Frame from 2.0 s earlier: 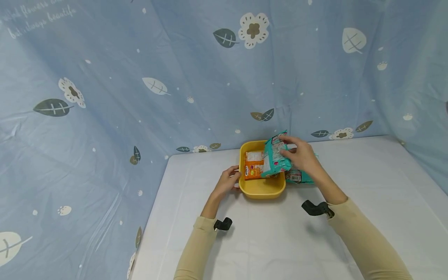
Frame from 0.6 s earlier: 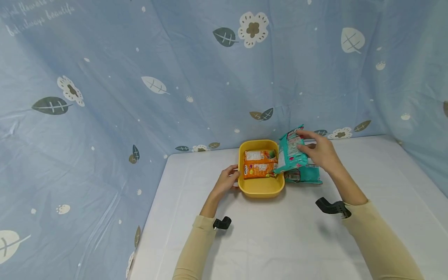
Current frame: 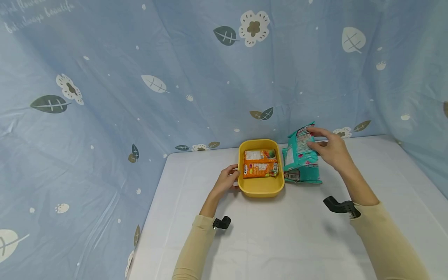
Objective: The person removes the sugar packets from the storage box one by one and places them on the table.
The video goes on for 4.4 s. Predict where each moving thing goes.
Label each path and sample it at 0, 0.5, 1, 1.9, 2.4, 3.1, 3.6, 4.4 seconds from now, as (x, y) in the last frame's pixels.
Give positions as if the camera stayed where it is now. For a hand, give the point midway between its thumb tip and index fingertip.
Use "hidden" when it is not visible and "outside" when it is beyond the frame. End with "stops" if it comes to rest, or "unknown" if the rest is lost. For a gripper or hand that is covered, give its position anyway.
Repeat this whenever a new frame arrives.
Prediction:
teal candy packet: (300, 149) (309, 149) (316, 149) (332, 152) (337, 157) (334, 160) stops
right hand: (309, 135) (318, 135) (324, 136) (341, 139) (347, 143) (342, 146) (343, 147) (348, 149)

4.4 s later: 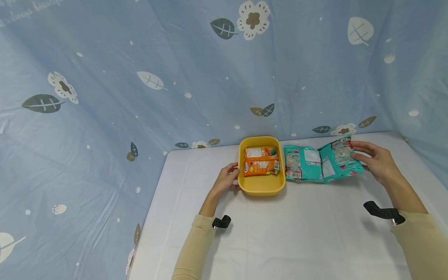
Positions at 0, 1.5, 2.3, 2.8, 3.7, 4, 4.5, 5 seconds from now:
right hand: (352, 147) (357, 156) (355, 160) (356, 161) (353, 162) (353, 162) (348, 158) (340, 155)

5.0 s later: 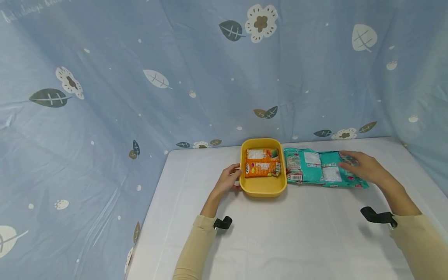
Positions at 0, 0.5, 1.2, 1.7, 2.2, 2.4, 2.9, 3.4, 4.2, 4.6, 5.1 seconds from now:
right hand: (341, 159) (337, 158) (333, 159) (331, 159) (319, 159) (314, 159) (298, 158) (284, 156) (267, 152) (261, 153) (258, 155)

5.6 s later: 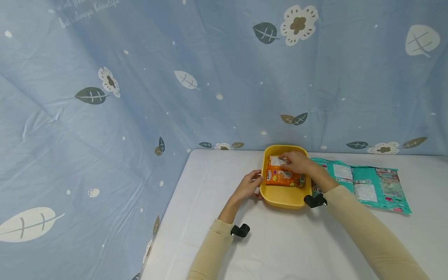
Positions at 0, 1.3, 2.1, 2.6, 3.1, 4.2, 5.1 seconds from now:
orange candy packet: (286, 171) (286, 174) (286, 180) (286, 182) (286, 183) (288, 179) (290, 170)
right hand: (279, 163) (281, 163) (280, 172) (282, 175) (282, 177) (284, 169) (289, 161)

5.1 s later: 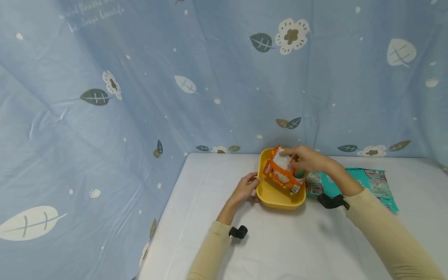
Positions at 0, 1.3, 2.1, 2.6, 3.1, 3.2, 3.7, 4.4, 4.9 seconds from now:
orange candy packet: (285, 170) (296, 166) (314, 170) (326, 176) (337, 184) (338, 186) (341, 196) (341, 211) (337, 218)
right hand: (284, 162) (298, 158) (319, 161) (333, 168) (347, 176) (348, 178) (351, 187) (354, 199) (352, 207)

